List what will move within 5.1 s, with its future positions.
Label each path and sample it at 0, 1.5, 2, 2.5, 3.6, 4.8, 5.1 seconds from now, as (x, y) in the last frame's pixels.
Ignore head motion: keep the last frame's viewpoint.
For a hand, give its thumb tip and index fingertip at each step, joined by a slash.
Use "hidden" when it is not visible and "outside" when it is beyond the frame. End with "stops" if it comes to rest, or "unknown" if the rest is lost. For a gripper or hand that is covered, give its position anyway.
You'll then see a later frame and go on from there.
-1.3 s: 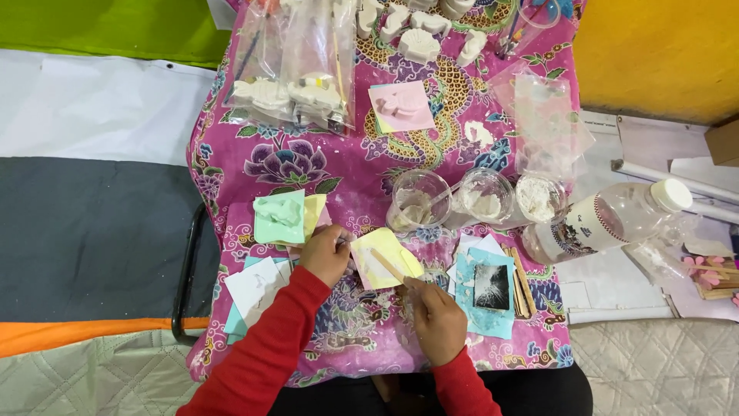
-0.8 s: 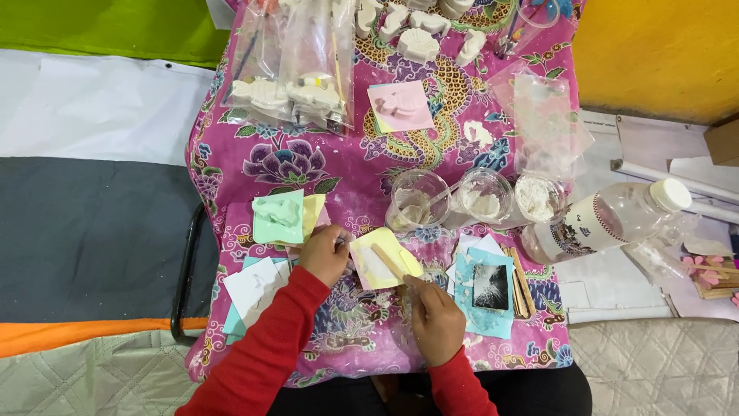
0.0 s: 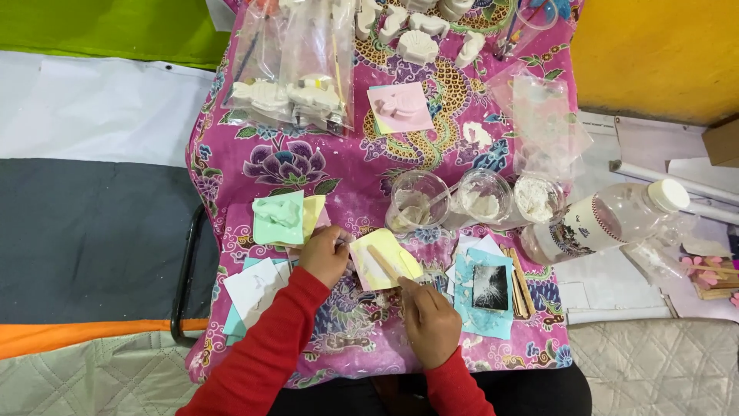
wooden craft stick: (386, 267) (383, 269) (387, 290) (488, 290) (481, 292) stops
yellow mold: (385, 259) (385, 260) (385, 261) (385, 261) (395, 272) (404, 281) (404, 281)
left hand: (345, 245)/(351, 243) (346, 245)/(351, 243) (345, 245)/(353, 242) (343, 246)/(352, 243) (360, 257)/(365, 246) (364, 240)/(345, 260) (362, 242)/(362, 247)
right hand: (407, 292)/(402, 280) (403, 299)/(397, 283) (415, 316)/(406, 301) (487, 324)/(488, 316) (430, 293)/(432, 283) (440, 317)/(443, 302) (484, 298)/(487, 314)

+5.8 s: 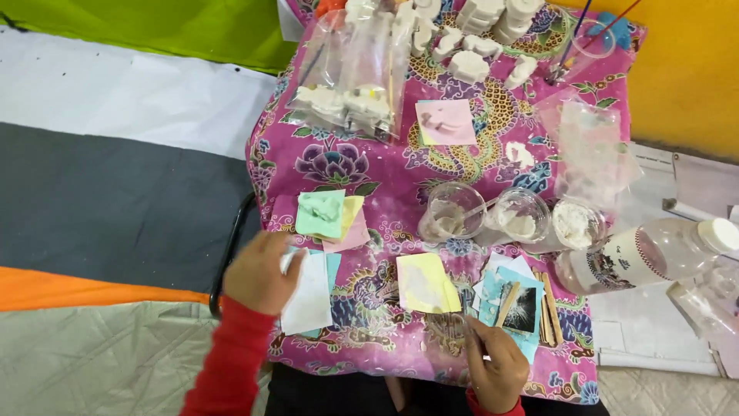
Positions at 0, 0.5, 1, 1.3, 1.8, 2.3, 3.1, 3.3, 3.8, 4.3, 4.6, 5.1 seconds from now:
white paper with a hole: (303, 287) (299, 286) (277, 265) (256, 257) (256, 255) (275, 265) (310, 278) (319, 282) (306, 271) stops
plain white paper card: hidden hidden (309, 303) (304, 294) (314, 293) (322, 304) (404, 288) (421, 302) (413, 300) (435, 280) (426, 285) (417, 273)
left hand: (302, 251)/(290, 239) (285, 281)/(270, 260) (245, 246)/(239, 248) (227, 242)/(219, 242) (226, 239)/(218, 240) (247, 250)/(240, 253) (294, 265)/(283, 262) (313, 270)/(297, 259) (397, 300)/(399, 288) (409, 259)/(416, 264) (394, 259)/(407, 269) (405, 259)/(403, 236)
right hand: (467, 330)/(470, 319) (452, 315)/(462, 295) (399, 329)/(389, 314) (313, 330)/(311, 307) (326, 317)/(328, 318) (317, 334)/(351, 300) (428, 306)/(435, 284) (453, 321)/(453, 326) (468, 320)/(478, 289) (452, 301)/(453, 298) (445, 309)/(440, 304) (402, 317)/(415, 276)

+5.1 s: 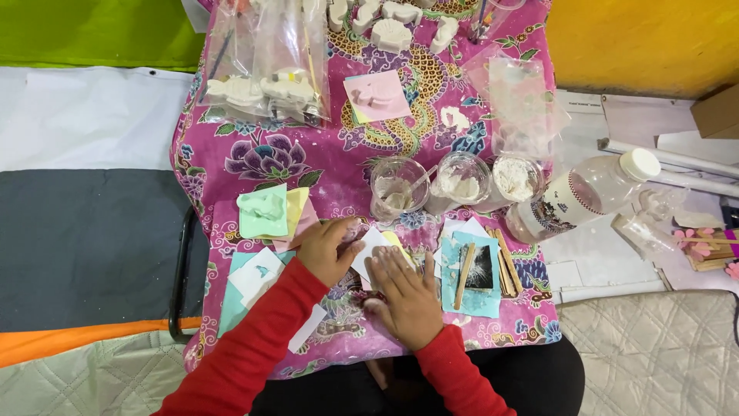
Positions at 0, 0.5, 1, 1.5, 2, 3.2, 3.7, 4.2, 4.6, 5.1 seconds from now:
yellow mold: (394, 244) (394, 244) (390, 245) (374, 250) (372, 239) (391, 257) (392, 275) (409, 307) (382, 302) (402, 299)
plain white paper card: (374, 254) (375, 251) (383, 264) (373, 257) (370, 253) (381, 267) (383, 282) (399, 293) (409, 263) (405, 333)
left hand: (361, 242)/(355, 220) (370, 253)/(365, 229) (369, 257)/(366, 229) (360, 255)/(352, 230) (361, 255)/(346, 225) (366, 266)/(355, 234) (368, 279)/(354, 246) (392, 305)/(389, 260) (381, 301)/(382, 269) (396, 307)/(404, 268)
right hand: (365, 301)/(371, 258) (358, 309)/(367, 258) (404, 272)/(417, 251) (399, 256)/(402, 240) (354, 305)/(364, 261) (393, 276)/(401, 259) (390, 285)/(398, 280) (400, 293)/(413, 279) (388, 355)/(379, 308) (430, 275)/(429, 236)

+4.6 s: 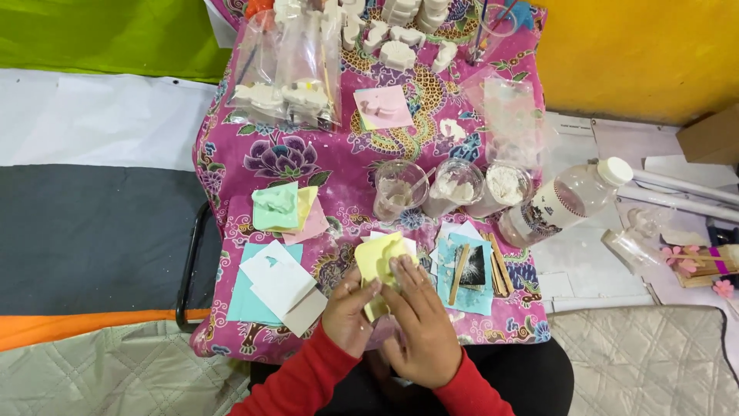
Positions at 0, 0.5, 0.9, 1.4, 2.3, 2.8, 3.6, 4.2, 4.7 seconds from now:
yellow mold: (382, 268) (397, 269) (426, 119) (430, 108) (442, 108) stops
plain white paper card: (406, 247) (402, 309) (430, 150) (438, 124) hidden hidden hidden hidden (450, 129)
pink mold: (383, 107) (383, 107) (383, 107) (383, 107) (383, 107) (383, 107) (380, 101) (391, 122) (364, 276)
light blue paper square: hidden hidden hidden hidden hidden hidden hidden (391, 124) (364, 275)
left hand: (380, 282)/(382, 256) (394, 285)/(402, 253) (424, 126)/(423, 111) (435, 120)/(414, 116) (280, 176)/(275, 162) (269, 198)/(265, 185) (277, 203)/(273, 189) (310, 198)/(309, 165) (331, 242)/(370, 233)
right hand: (386, 327)/(379, 283) (425, 255)/(425, 224) (453, 101)/(462, 70) (445, 90)/(444, 72) (418, 116)/(377, 101) (414, 118)/(381, 106) (387, 112)/(375, 92) (413, 124)/(394, 129) (382, 268)/(378, 273)

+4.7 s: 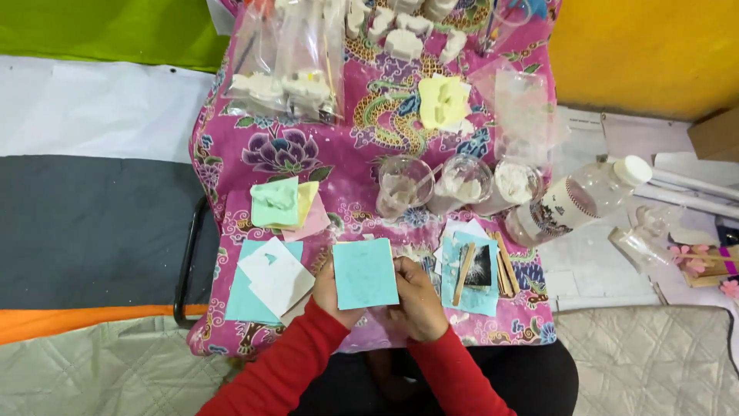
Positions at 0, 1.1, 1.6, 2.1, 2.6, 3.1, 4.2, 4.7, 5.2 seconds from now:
pink mold: (365, 275) (366, 267) (371, 266) (373, 266) (376, 260) (386, 265) (368, 253) stops
light blue paper square: (365, 274) (376, 252) (381, 253) (384, 255) (399, 253) (415, 253) (493, 235) (457, 232) (457, 232)
left hand: (331, 240)/(372, 230) (353, 239)/(384, 244) (371, 279)/(379, 245) (369, 281)/(379, 245) (369, 280)/(383, 250) (367, 284)/(385, 251) (347, 258)/(358, 232) (347, 258)/(358, 228) (346, 261)/(362, 237)
right hand: (383, 266)/(379, 272) (382, 281)/(383, 277) (394, 278)/(395, 270) (404, 274)/(402, 272) (426, 266)/(421, 270) (447, 265)/(441, 270) (513, 256)/(525, 252) (478, 273)/(491, 275) (462, 286)/(473, 284)

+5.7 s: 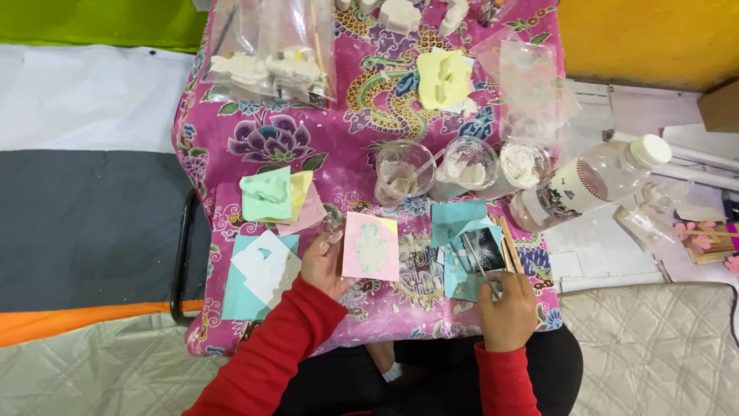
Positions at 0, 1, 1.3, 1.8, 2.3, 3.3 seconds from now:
wooden craft stick: (476, 261) (391, 234) (396, 225) (429, 231) (430, 242) (389, 240)
pink mold: (371, 246) (378, 241) stops
left hand: (342, 229)/(342, 245) (359, 222)/(373, 211) (362, 213)/(376, 204) (368, 212)/(384, 208) (368, 215)/(385, 215) (368, 213)/(385, 214)
right hand: (493, 282)/(491, 283) (412, 251)/(408, 241) (415, 247)/(412, 236) (430, 255)/(428, 262) (437, 263)/(431, 255) (408, 268)/(404, 257)

